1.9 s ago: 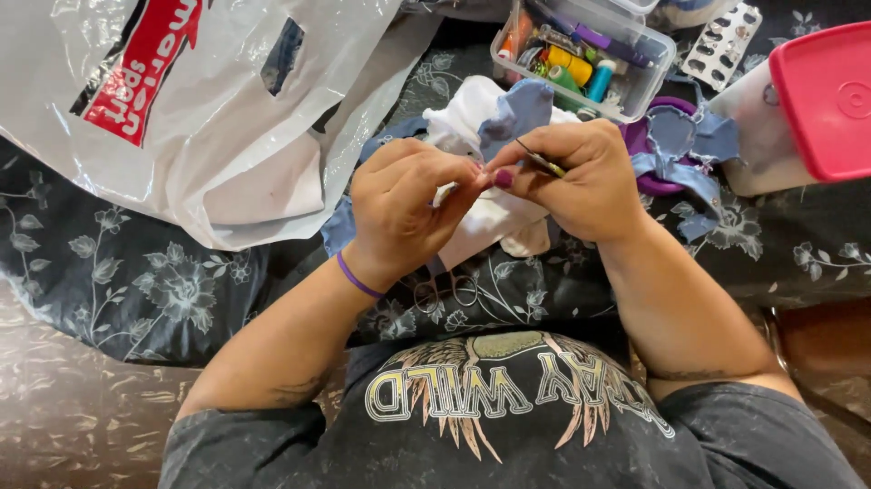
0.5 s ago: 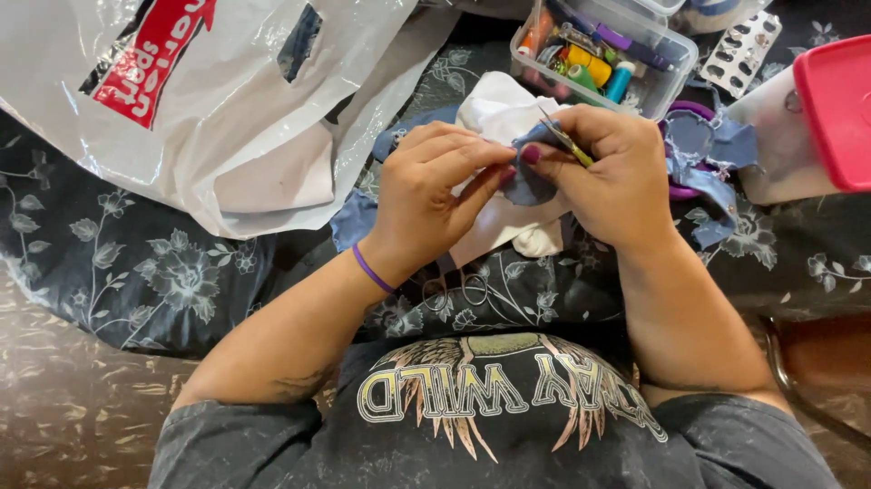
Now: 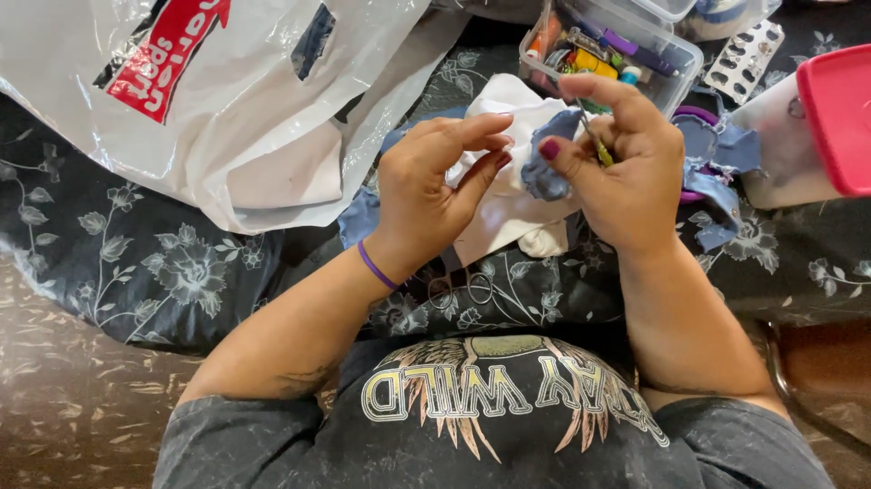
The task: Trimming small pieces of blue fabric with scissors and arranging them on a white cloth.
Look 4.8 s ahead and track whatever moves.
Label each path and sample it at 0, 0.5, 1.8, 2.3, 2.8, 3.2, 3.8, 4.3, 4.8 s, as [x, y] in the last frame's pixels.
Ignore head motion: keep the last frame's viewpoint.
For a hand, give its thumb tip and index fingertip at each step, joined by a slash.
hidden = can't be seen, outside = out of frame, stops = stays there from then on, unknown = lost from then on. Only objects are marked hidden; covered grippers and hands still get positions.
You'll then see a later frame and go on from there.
yellow-handled thread snips: [595, 139] [702, 105] [568, 241] [527, 216] [578, 95] [584, 147] [617, 130] [605, 146] [585, 163]
loose blue fabric piece: [550, 156] [555, 158] [604, 228] stops
white garment with blue cuff: [506, 170] [538, 176] [541, 181] [525, 168] [520, 160] [520, 158] [532, 155] [525, 155] [519, 152]
left hand: [502, 150]/[507, 123] [496, 153]/[512, 107] [533, 204]/[529, 106] [479, 138]/[488, 95] [472, 151]/[483, 98] [500, 158]/[508, 125] [496, 165]/[507, 116] [512, 164]/[512, 115] [514, 171]/[507, 158]
right hand: [543, 137]/[563, 87] [665, 92]/[667, 84] [531, 246]/[533, 222] [509, 223]/[504, 216] [556, 127]/[562, 128] [520, 151]/[543, 116] [567, 116]/[571, 119] [548, 132]/[561, 121] [525, 158]/[541, 145]

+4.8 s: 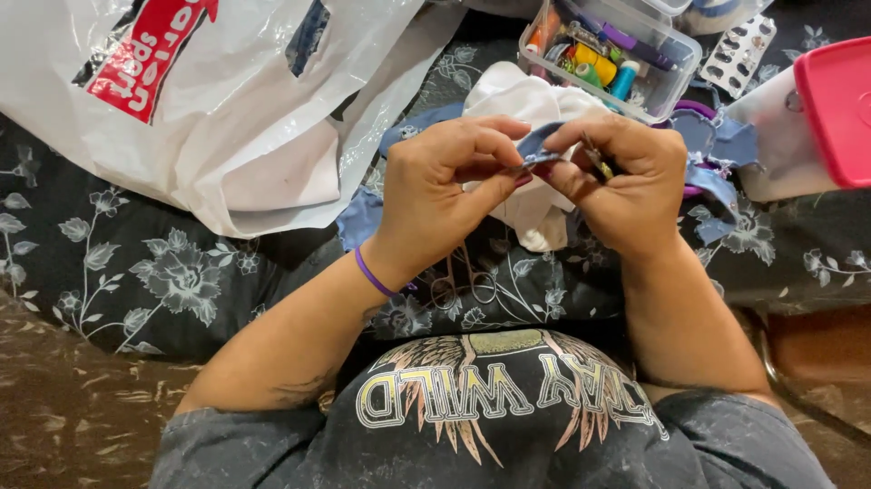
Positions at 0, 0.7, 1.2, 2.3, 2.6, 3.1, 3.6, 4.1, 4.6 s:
yellow-handled thread snips: [596, 159] [549, 208] [584, 127] [565, 122] [551, 122] [609, 149] [567, 207] [564, 225] [567, 225]
left hand: [527, 169]/[520, 156] [517, 154]/[513, 113] [521, 168]/[523, 129] [542, 183]/[560, 179] [536, 177]/[546, 164] [531, 195]/[521, 123] [540, 192]/[528, 122] [536, 193]/[538, 155] [540, 195]/[537, 158]
right hand: [534, 155]/[552, 141] [512, 181]/[529, 190] [546, 135]/[555, 124] [550, 130]/[547, 157] [531, 135]/[527, 152] [631, 123]/[593, 129] [592, 195]/[572, 195] [587, 214]/[570, 211] [591, 216]/[575, 215]

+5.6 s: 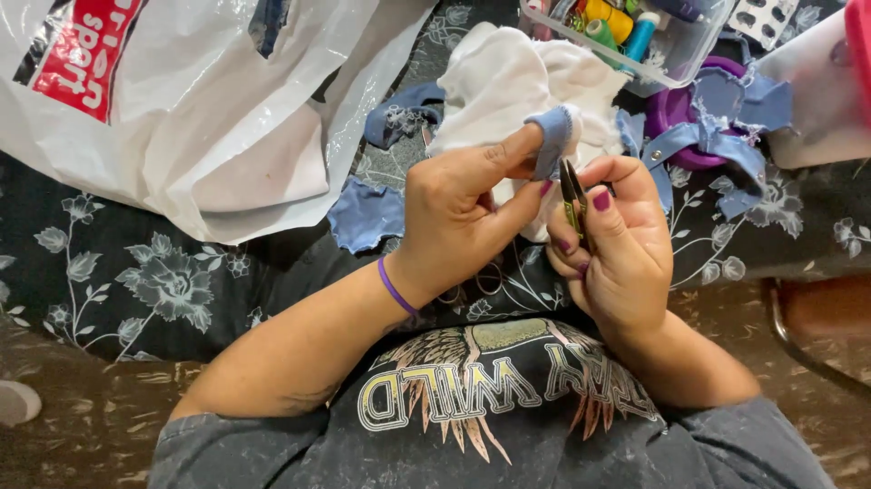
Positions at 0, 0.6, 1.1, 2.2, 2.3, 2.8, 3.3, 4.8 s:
yellow-handled thread snips: [573, 201] [568, 212] [570, 210] [569, 212] [568, 212] [569, 206] [562, 212] [561, 214]
left hand: [539, 182]/[540, 132] [530, 180]/[533, 123] [533, 180]/[532, 127] [530, 183]/[525, 121] [531, 185]/[524, 124] [535, 186]/[534, 127] [527, 183]/[522, 119] [527, 185]/[524, 111]
right hand: [598, 189]/[590, 185] [595, 201]/[577, 198] [595, 198]/[580, 198] [597, 201]/[582, 201] [595, 201]/[580, 201] [598, 195]/[583, 195] [590, 202]/[577, 199] [585, 207]/[578, 207]

